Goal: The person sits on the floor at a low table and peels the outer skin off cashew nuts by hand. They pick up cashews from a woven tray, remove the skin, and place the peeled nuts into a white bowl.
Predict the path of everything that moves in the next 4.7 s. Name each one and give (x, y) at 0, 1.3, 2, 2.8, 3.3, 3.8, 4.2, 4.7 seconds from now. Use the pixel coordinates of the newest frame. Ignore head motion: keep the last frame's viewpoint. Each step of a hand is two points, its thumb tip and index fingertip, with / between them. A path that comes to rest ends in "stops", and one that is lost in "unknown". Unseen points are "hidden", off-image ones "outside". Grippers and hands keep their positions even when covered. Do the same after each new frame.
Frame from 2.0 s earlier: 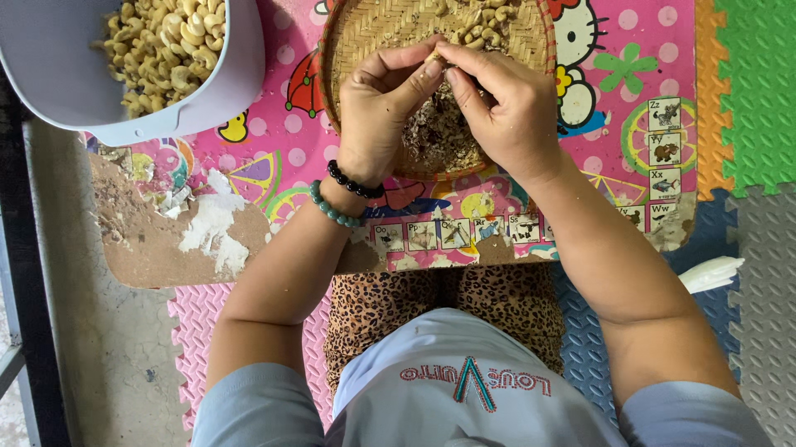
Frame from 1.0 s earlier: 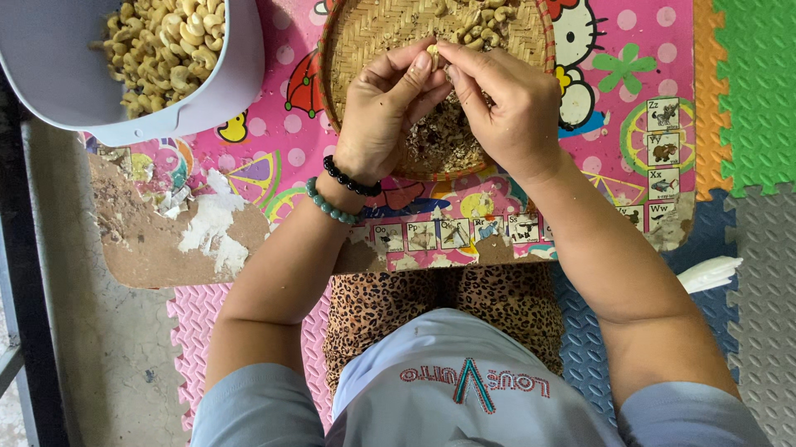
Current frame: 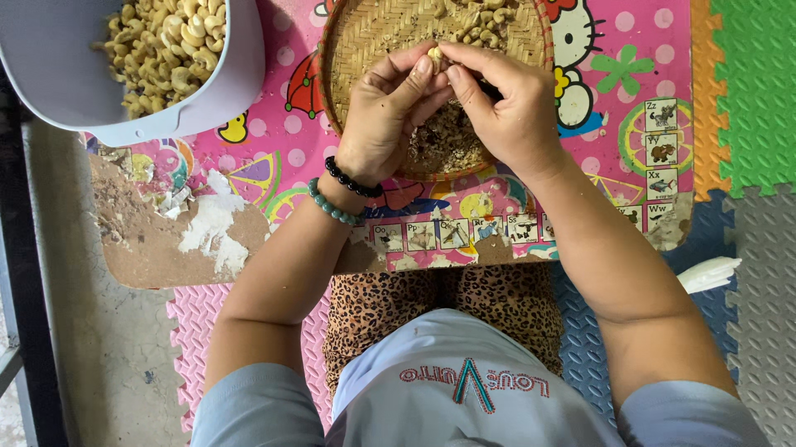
left hand: (426, 68)/(432, 50) (440, 78)/(429, 55) (437, 75)/(429, 53) (443, 80)/(428, 69) stops

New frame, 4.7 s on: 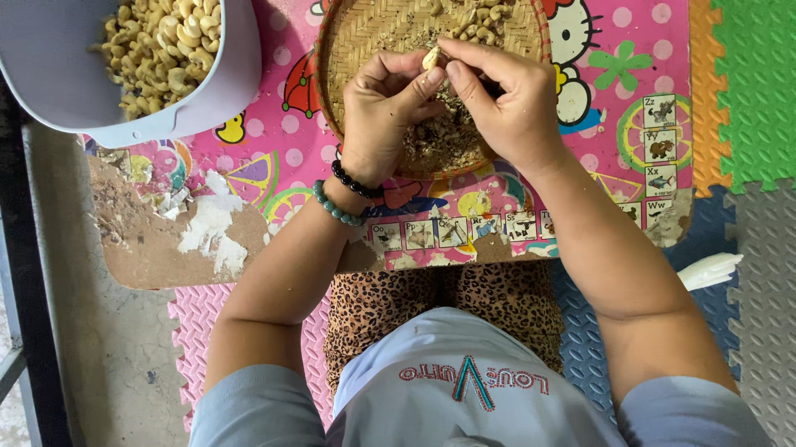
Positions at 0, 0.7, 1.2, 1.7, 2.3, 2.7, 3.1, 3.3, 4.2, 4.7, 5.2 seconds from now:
cashew nut: (430, 58) (435, 60) (428, 55) (433, 57) (431, 58) (432, 59) (433, 58) (434, 55) (401, 45) (338, 20) (434, 53)
left hand: (437, 76)/(426, 65) (437, 79)/(427, 68) (430, 68)/(425, 54) (433, 71)/(429, 59) (433, 70)/(428, 59) (434, 72)/(429, 62) (434, 74)/(428, 62) (432, 71)/(426, 63) (376, 41)/(385, 39) (325, 21)/(341, 27) (422, 47)/(422, 54)
right hand: (453, 64)/(444, 41) (454, 61)/(442, 44) (448, 66)/(441, 40) (455, 61)/(444, 40) (452, 69)/(440, 45) (461, 55)/(448, 38) (457, 60)/(444, 41) (458, 58)/(448, 34) (482, 35)/(476, 17) (483, 37)/(474, 18) (451, 69)/(442, 39)

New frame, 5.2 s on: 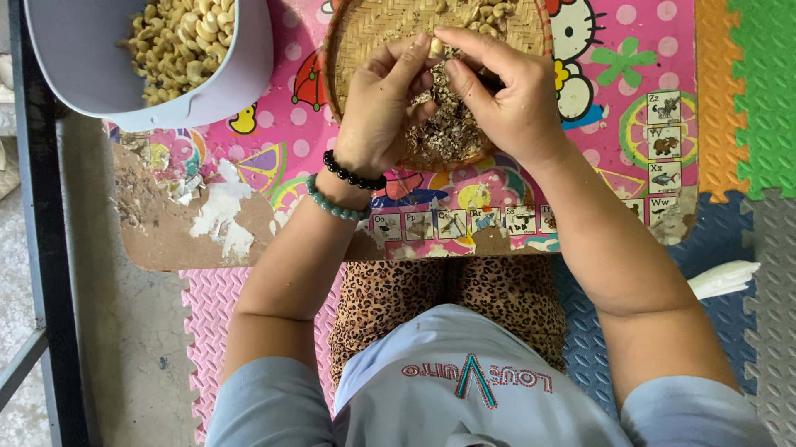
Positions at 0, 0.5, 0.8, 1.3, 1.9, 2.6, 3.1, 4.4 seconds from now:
cashew nut: hidden hidden hidden hidden hidden (453, 42) (442, 36) (443, 27)
left hand: (424, 40)/(425, 48) (422, 49)/(429, 43) (420, 52)/(425, 55) outside outside/(425, 2) (451, 57)/(458, 36) (440, 52)/(447, 31) (438, 43)/(440, 18)
right hand: (450, 60)/(441, 31) (448, 61)/(438, 33) (454, 51)/(436, 35) (514, 8)/outside (497, 25)/(487, 4) (462, 52)/(452, 22) (461, 53)/(452, 33) (468, 42)/(462, 17)

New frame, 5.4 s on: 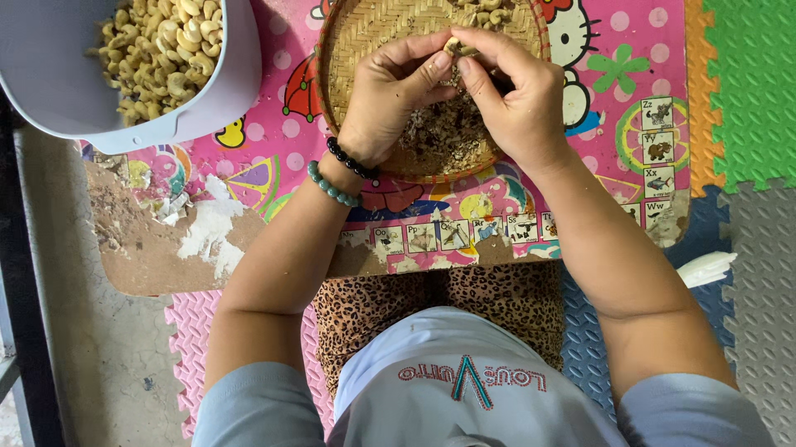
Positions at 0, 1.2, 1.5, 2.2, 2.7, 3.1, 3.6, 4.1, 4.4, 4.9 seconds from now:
cashew nut: hidden hidden hidden hidden hidden hidden hidden hidden (440, 7) (428, 44)
left hand: (444, 63)/(449, 39) (445, 57)/(456, 45) (438, 50)/(449, 46) (436, 50)/(445, 49) (448, 64)/(449, 41) (453, 63)/(439, 47) outside outside (434, 16)/(440, 6) (426, 61)/(430, 25)
right hand: (464, 58)/(459, 31) (478, 41)/(462, 26) (466, 57)/(458, 25) (465, 59)/(456, 31) (472, 48)/(458, 35) (473, 51)/(464, 28) (522, 16)/(510, 24) (518, 16)/(506, 10) (488, 37)/(480, 11) (460, 63)/(448, 37)

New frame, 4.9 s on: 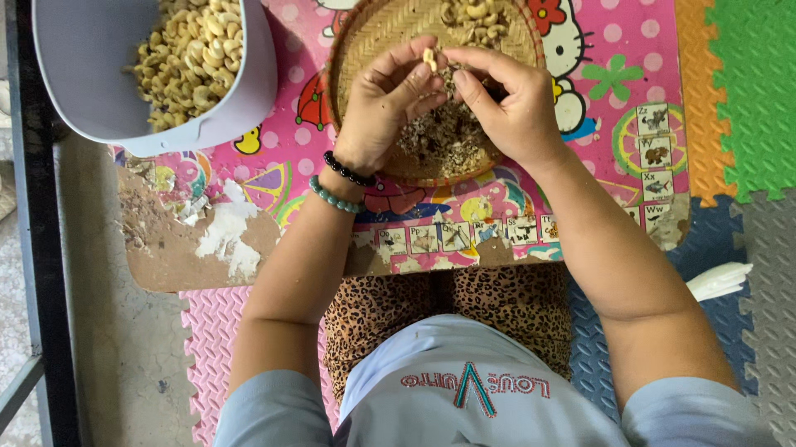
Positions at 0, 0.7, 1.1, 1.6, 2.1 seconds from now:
left hand: (428, 73)/(431, 41) (429, 77)/(439, 48) (437, 81)/(437, 53) (439, 83)/(433, 75) (437, 82)/(428, 73)

